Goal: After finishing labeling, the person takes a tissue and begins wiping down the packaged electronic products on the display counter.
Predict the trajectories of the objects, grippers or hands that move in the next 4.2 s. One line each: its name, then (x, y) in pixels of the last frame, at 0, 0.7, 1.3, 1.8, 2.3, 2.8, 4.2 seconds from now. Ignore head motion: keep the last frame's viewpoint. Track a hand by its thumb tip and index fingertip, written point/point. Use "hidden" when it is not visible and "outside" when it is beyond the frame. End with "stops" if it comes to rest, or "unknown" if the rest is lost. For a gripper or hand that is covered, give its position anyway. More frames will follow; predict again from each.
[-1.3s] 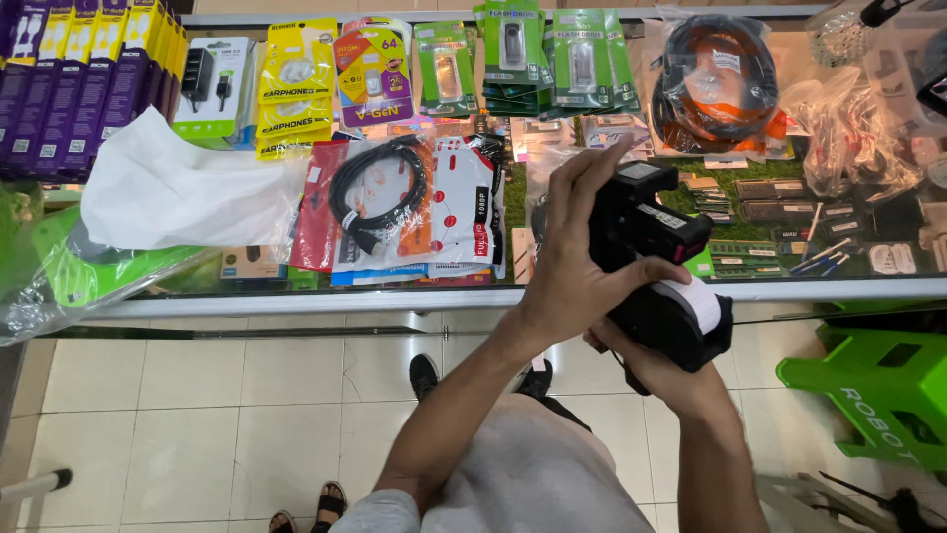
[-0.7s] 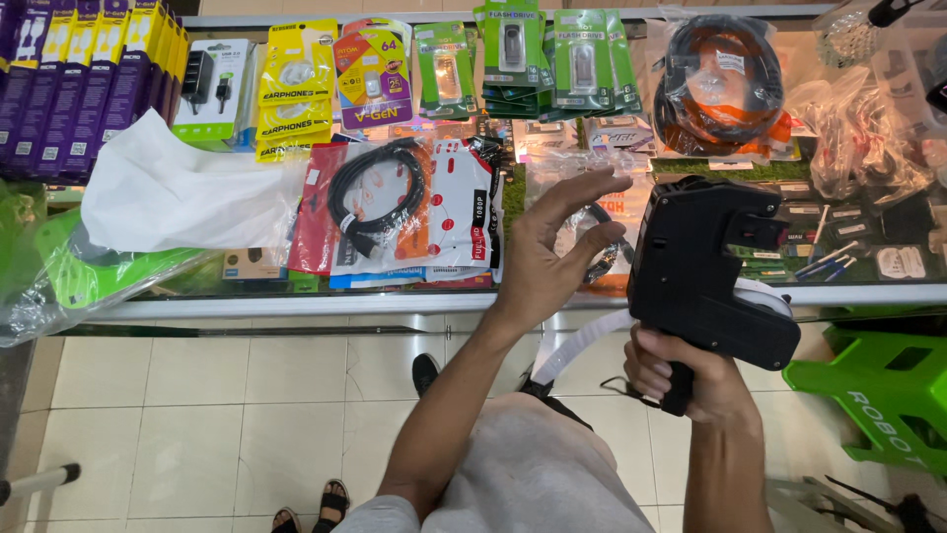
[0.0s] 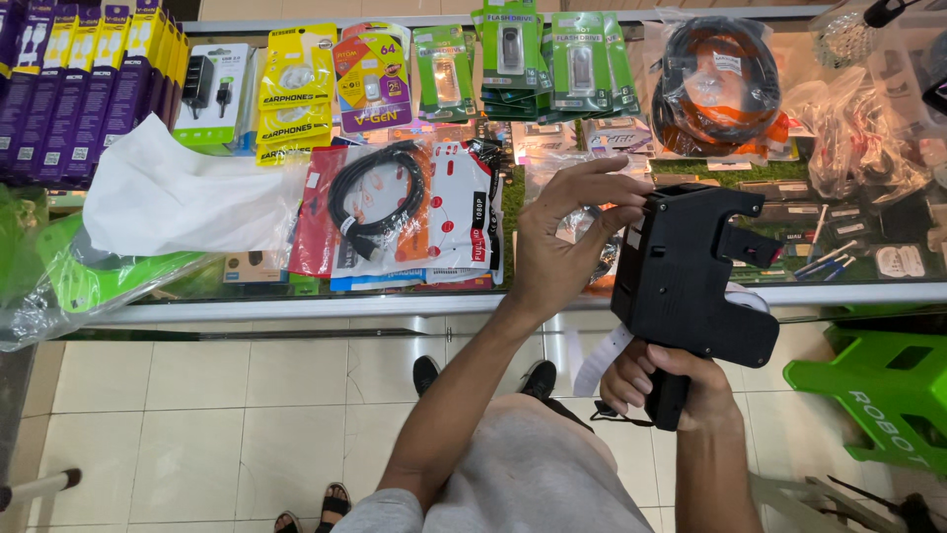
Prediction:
black price label gun: (688, 278) (772, 261) (776, 258) (764, 255) (713, 244) (706, 243) (870, 284)
coiled black cable in clear and orange bag: (586, 225) (586, 225) (586, 225) (586, 225) (600, 242) (603, 239) (774, 149)
left hand: (646, 213)/(643, 208) (644, 328)/(643, 206) (641, 296)/(623, 202) (584, 255)/(544, 174) (577, 238)/(583, 213) (596, 256)/(586, 216) (725, 150)/(716, 106)
right hand: (656, 364)/(655, 382) (643, 314)/(675, 319) (653, 302)/(679, 310) (664, 303)/(690, 310) (633, 294)/(649, 295) (629, 289)/(641, 295) (759, 302)/(776, 314)

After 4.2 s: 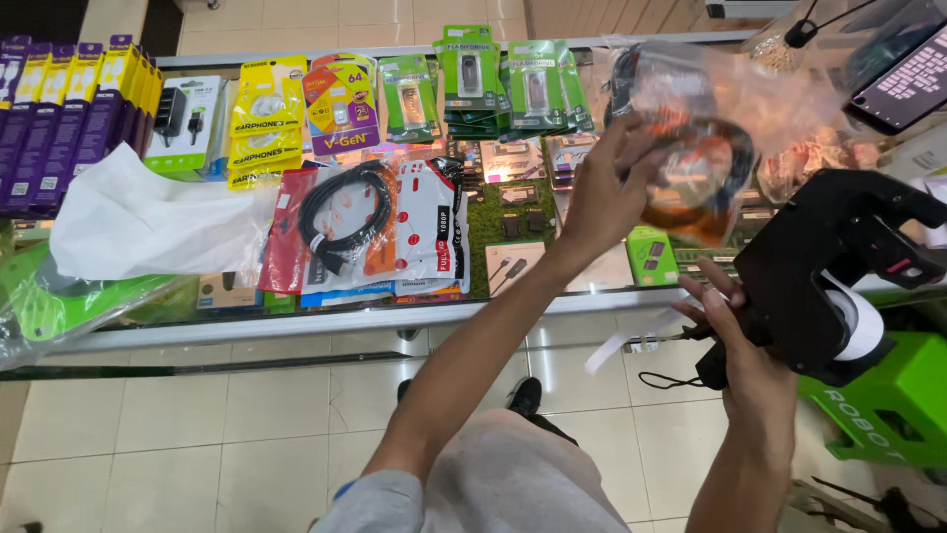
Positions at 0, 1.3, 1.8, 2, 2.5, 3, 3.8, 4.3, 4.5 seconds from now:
black price label gun: (806, 278) (612, 196) (722, 215) (744, 225) (656, 260) (650, 264) (681, 257) (702, 247) (738, 232)
coiled black cable in clear and orange bag: (707, 158) (659, 98) stops
coiled black cable in clear and orange bag: (346, 218) (337, 223) (509, 154) (548, 229) (553, 236) stops
left hand: (667, 161)/(656, 123) (391, 188)/(363, 169) (517, 201)/(522, 170) (579, 262)/(594, 247) (547, 231)/(552, 200) (573, 215)/(573, 191) (570, 281)/(564, 209) (590, 299)/(565, 218) (567, 264)/(520, 210)
right hand: (711, 301)/(728, 312) (563, 256)/(577, 269) (635, 257)/(644, 266) (664, 264)/(668, 282) (607, 305)/(632, 357) (633, 342)/(623, 358) (623, 323)/(623, 330) (604, 301)/(631, 308) (642, 276)/(669, 284)

